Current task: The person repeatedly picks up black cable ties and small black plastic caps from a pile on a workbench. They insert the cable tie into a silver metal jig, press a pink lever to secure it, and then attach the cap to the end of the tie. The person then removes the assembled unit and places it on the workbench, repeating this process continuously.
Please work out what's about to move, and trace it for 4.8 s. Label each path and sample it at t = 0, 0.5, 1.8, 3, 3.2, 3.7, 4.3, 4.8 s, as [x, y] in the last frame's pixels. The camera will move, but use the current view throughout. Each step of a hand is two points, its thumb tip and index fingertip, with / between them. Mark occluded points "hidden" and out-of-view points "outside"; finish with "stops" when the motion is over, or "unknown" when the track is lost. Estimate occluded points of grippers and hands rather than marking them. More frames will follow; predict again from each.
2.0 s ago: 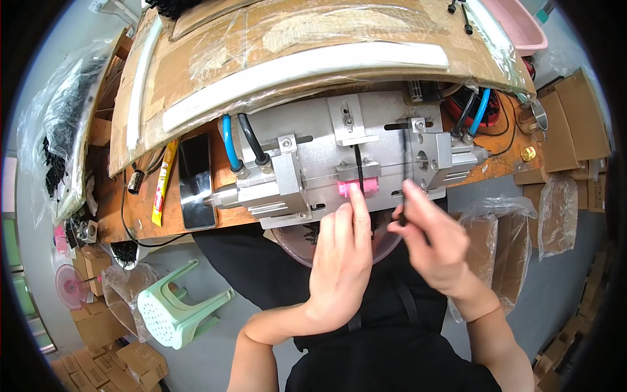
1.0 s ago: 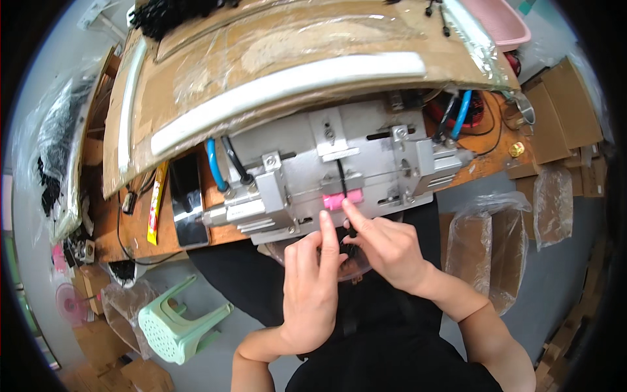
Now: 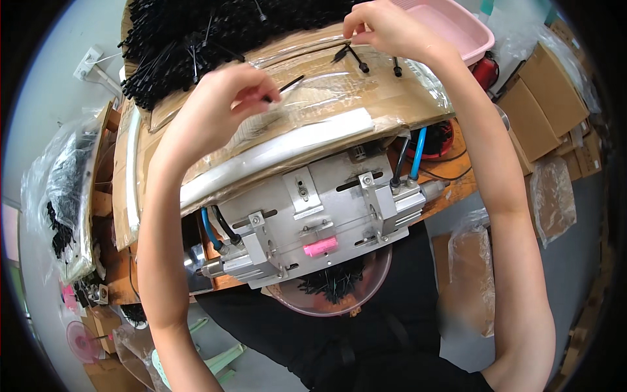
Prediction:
black cable tie: [285, 87] [228, 122] [326, 253] hidden hidden hidden hidden hidden
black cable tie: [357, 58] [357, 58] [357, 58] [308, 69] [299, 72] [283, 238] [310, 258] [313, 233]
small black plastic cap: [340, 54] [340, 54] [340, 54] hidden hidden [318, 197] hidden hidden
left hand: [259, 107]/[271, 97] [216, 157]/[222, 143] [326, 302]/[327, 265] [337, 87]/[341, 76] [302, 115]/[313, 95] [310, 271]/[316, 232] [333, 301]/[332, 262] [332, 279]/[324, 240]
right hand: [355, 38]/[351, 32] [321, 55]/[320, 48] [311, 226]/[318, 215] [269, 42]/[266, 34] [330, 36]/[319, 24] [316, 188]/[310, 184] [327, 229]/[321, 222] [383, 214]/[372, 210]

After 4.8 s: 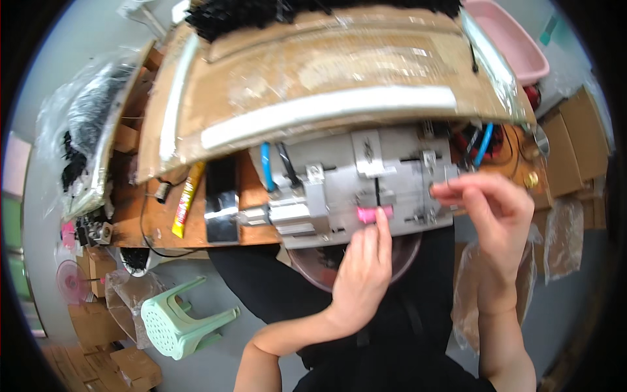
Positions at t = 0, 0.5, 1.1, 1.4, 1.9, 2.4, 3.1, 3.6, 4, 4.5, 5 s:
bunch of black cable ties: hidden [187, 10] [218, 15] [215, 16] outside outside [324, 53] [332, 47] stops
black cable tie: hidden hidden hidden hidden hidden hidden [276, 69] [259, 76] [253, 78] [246, 81] [246, 81]
black cable tie: hidden hidden hidden hidden hidden hidden hidden hidden [314, 59] [250, 29] [377, 195]
black cable tie: hidden hidden hidden hidden hidden hidden hidden hidden hidden [411, 38] [540, 59]
left hand: [371, 253]/[377, 209] [363, 296]/[363, 289] [369, 300]/[372, 288] [360, 299]/[368, 281] [356, 292]/[367, 272] [285, 263]/[297, 241] [242, 93]/[248, 81] [238, 91]/[241, 82] [300, 69]/[309, 57] [262, 90]/[262, 56] [379, 249]/[381, 207]
right hand: [460, 187]/[451, 182] [272, 7]/outside [234, 14]/[200, 5] [230, 14]/[197, 9] [209, 0]/outside unknown

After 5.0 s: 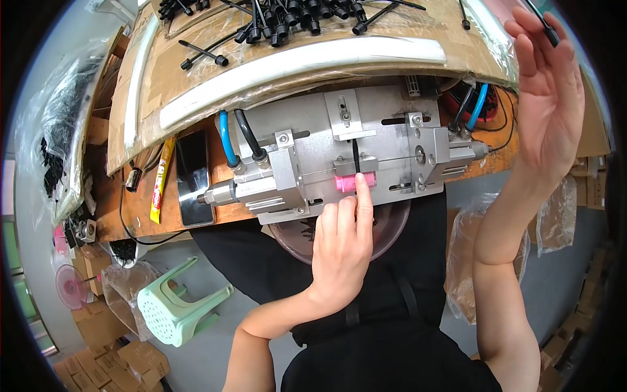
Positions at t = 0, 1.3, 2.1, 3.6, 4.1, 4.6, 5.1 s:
black cable tie: [211, 47] [211, 47] [211, 47] [211, 47] [199, 52] [287, 109] [355, 163]
black cable tie: [203, 52] [356, 169] hidden hidden hidden hidden hidden
black cable tie: hidden hidden outside [355, 160] hidden hidden hidden
black cable tie: hidden hidden outside [520, 38] [359, 181] [360, 180] hidden
black cable tie: hidden hidden hidden [362, 11] [362, 11] [362, 11] [421, 82]
left hand: [362, 220]/[360, 176] [348, 233]/[354, 186] outside [357, 219]/[359, 174] [181, 59]/[187, 52] [247, 196]/[252, 147] [360, 220]/[362, 172]
right hand: [567, 55]/[548, 23] [396, 207]/[406, 164] outside [552, 82]/[532, 51] [369, 224]/[367, 185] [398, 41]/[396, 26] outside

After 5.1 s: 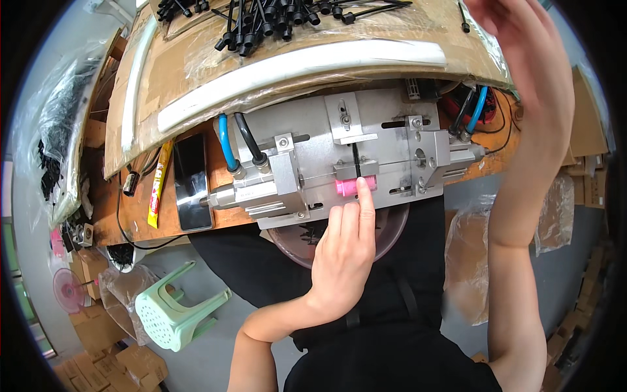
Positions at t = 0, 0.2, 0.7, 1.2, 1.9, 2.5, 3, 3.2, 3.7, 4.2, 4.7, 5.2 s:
black cable tie: [377, 11] [377, 11] [377, 11] [363, 20] [498, 66] [358, 173] hidden hidden hidden hidden hidden hidden
black cable tie: [425, 85] [449, 126] [359, 174] hidden hidden hidden hidden hidden hidden hidden hidden hidden
black cable tie: hidden hidden hidden hidden hidden hidden hidden [337, 10] [286, 122] [355, 165] hidden hidden
black cable tie: hidden hidden hidden hidden hidden hidden hidden [364, 10] [431, 8] [524, 30] [360, 180] [359, 181]
left hand: [361, 224]/[364, 176] [355, 232]/[353, 179] [344, 232]/[340, 178] outside [355, 228]/[363, 180] [341, 253]/[342, 198] [317, 0]/outside [308, 2]/outside [310, 195]/[301, 137] [354, 224]/[359, 180] [294, 31]/[298, 14] [281, 44]/[286, 24]
right hand: outside [421, 185]/[431, 157] [369, 224]/[361, 187] [381, 14]/[373, 8] [495, 124]/[491, 94] [365, 226]/[361, 185] outside [382, 6]/outside outside [525, 56]/[512, 31] [377, 227]/[367, 191] [401, 154]/[391, 125]

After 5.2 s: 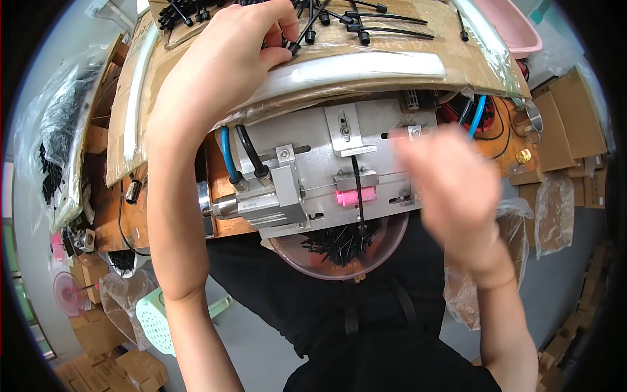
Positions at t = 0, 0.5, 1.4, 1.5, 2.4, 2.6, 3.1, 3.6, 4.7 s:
black cable tie: [309, 25] [323, 12] [360, 174] [362, 172] hidden hidden hidden hidden hidden
black cable tie: hidden hidden [531, 38] [543, 58] [364, 189] hidden hidden hidden hidden
black cable tie: hidden hidden hidden hidden [344, 0] [344, 0] [334, 39] [362, 174] hidden
black cable tie: hidden hidden hidden hidden [412, 16] [397, 4] [452, 11] [513, 32] [367, 213]
black cable tie: hidden hidden [315, 23] [315, 23] [315, 23] [315, 23] [315, 23] [315, 23] [348, 168]
left hand: [285, 53]/[290, 32] [309, 49]/[313, 32] [355, 236]/[362, 189] [357, 235]/[364, 186] [325, 191]/[338, 134] [320, 18]/[327, 2] [316, 88]/[318, 69] [359, 231]/[364, 190] [345, 229]/[348, 174]
right hand: [404, 166]/[394, 137] outside [555, 64]/[532, 39] [553, 107]/[537, 69] [385, 215]/[382, 172] [414, 11]/[411, 0] outside [544, 60]/[518, 32] [410, 34]/[405, 14]

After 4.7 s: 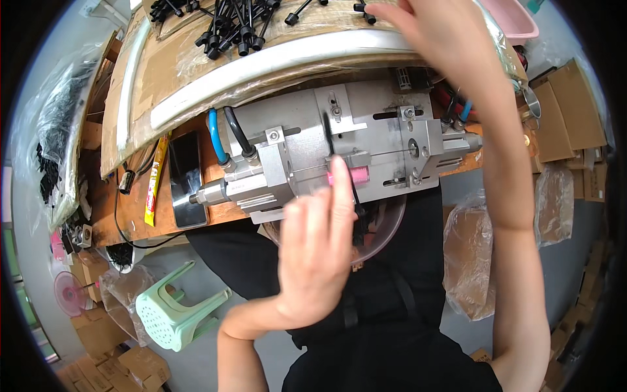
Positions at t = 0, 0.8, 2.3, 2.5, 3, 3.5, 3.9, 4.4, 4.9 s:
black cable tie: [364, 8] [359, 174] hidden hidden hidden hidden hidden hidden hidden
black cable tie: hidden hidden hidden [313, 48] [349, 156] hidden hidden hidden hidden
black cable tie: hidden hidden hidden [491, 12] [492, 82] [351, 165] [351, 189] hidden hidden
black cable tie: [365, 12] [365, 12] [365, 12] [365, 12] [365, 12] [365, 12] [358, 79] [347, 158] [351, 158]
left hand: [334, 212]/[332, 154] [307, 15]/[298, 19] [315, 17]/outside [318, 152]/[335, 79] [347, 219]/[352, 170] [337, 244]/[336, 189] [308, 23]/[301, 11] [338, 220]/[347, 170] [352, 220]/[353, 173]
right hand: [390, 15]/outside [360, 221]/[364, 186] [442, 11]/[441, 2] [496, 48]/[482, 33] [467, 158]/[480, 136] [354, 219]/[353, 173] [367, 213]/[371, 174] [432, 180]/[433, 159] [427, 164]/[426, 145]

